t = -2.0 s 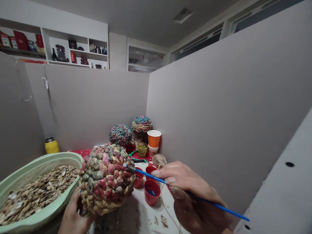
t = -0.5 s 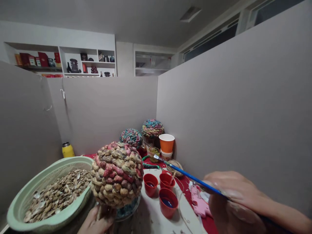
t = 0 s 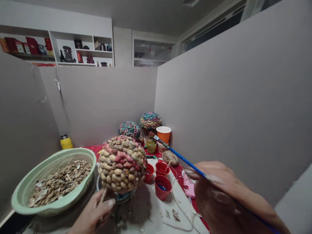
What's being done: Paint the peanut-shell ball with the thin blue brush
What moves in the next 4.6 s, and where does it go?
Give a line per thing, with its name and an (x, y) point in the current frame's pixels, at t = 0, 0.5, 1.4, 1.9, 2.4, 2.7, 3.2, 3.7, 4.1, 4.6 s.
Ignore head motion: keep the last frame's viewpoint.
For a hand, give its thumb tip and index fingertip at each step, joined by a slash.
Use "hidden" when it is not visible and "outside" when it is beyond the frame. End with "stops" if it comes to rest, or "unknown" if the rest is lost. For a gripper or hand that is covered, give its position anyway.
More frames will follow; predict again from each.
pink-painted peanut-shell ball on stick legs: (122, 164) (108, 149) (115, 124) (115, 131) (118, 136) (120, 134) (129, 131) (131, 129) (128, 132) (113, 132)
thin blue paintbrush: (202, 176) (198, 178) (145, 169) (155, 158) (148, 155) hidden hidden hidden hidden (147, 156)
left hand: (115, 197)/(120, 194) (113, 186)/(105, 169) (130, 159)/(126, 155) (133, 170)/(132, 163) (134, 176)/(134, 164) (137, 180)/(136, 166) (138, 171)/(135, 166) (138, 169)/(123, 148) (133, 165)/(126, 153) (121, 154)/(118, 152)

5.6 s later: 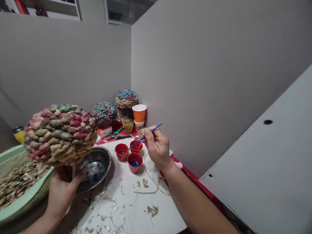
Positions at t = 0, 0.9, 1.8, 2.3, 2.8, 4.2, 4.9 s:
pink-painted peanut-shell ball on stick legs: (61, 136) (80, 137) (87, 139) (84, 144) (89, 154) stops
thin blue paintbrush: (144, 137) (133, 146) (141, 145) (144, 127) (114, 141) (114, 145) (112, 146)
left hand: (86, 167)/(74, 165) (87, 167)/(80, 158) (89, 169)/(83, 158) (83, 177)/(77, 164) (84, 189)/(76, 172) stops
right hand: (145, 129)/(143, 137) (128, 148)/(134, 156) (136, 134)/(140, 139) (147, 117)/(149, 124) (110, 138)/(111, 141) (112, 144)/(105, 146) (111, 146)/(104, 148)

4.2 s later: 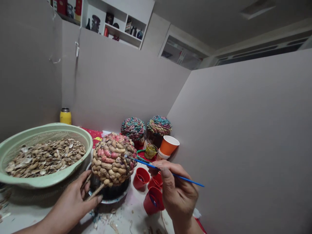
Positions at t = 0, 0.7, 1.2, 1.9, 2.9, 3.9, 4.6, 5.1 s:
thin blue paintbrush: (165, 171) (162, 171) (167, 174) (166, 172) (166, 173) (183, 174) (171, 199) (172, 198)
right hand: (160, 168)/(156, 167) (157, 169)/(153, 169) (160, 172)/(157, 169) (159, 172)/(155, 167) (161, 174)/(156, 169) (178, 172)/(175, 167) (170, 199)/(164, 197) (170, 196)/(166, 196)

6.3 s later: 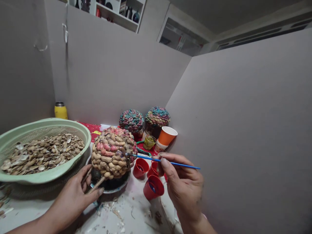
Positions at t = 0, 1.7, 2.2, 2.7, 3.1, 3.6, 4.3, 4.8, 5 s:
thin blue paintbrush: (165, 162) (169, 189) (171, 188) (175, 187) (186, 189) (181, 184) (170, 174) (165, 182) (161, 186)
right hand: (161, 159)/(159, 158) (169, 189)/(162, 184) (169, 186)/(162, 183) (174, 185)/(169, 184) (187, 185)/(185, 189) unknown

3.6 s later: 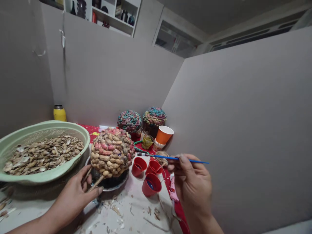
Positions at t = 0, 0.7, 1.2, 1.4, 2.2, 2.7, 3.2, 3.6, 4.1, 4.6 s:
thin blue paintbrush: (176, 180) (164, 170) (159, 176) (155, 180) (149, 180) (149, 185) (159, 181) (156, 183) (157, 181) (156, 180)

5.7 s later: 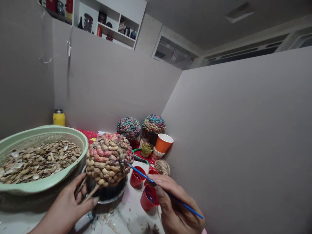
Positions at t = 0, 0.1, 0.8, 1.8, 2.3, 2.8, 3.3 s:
thin blue paintbrush: (163, 189) (163, 189) (159, 199) (150, 200) (162, 194) (161, 193) (153, 202)
right hand: (157, 187)/(154, 184) (158, 187)/(154, 185) (153, 194)/(147, 192) (147, 197)/(141, 195) (157, 191)/(155, 189) (156, 191)/(154, 188) (148, 199)/(142, 194)

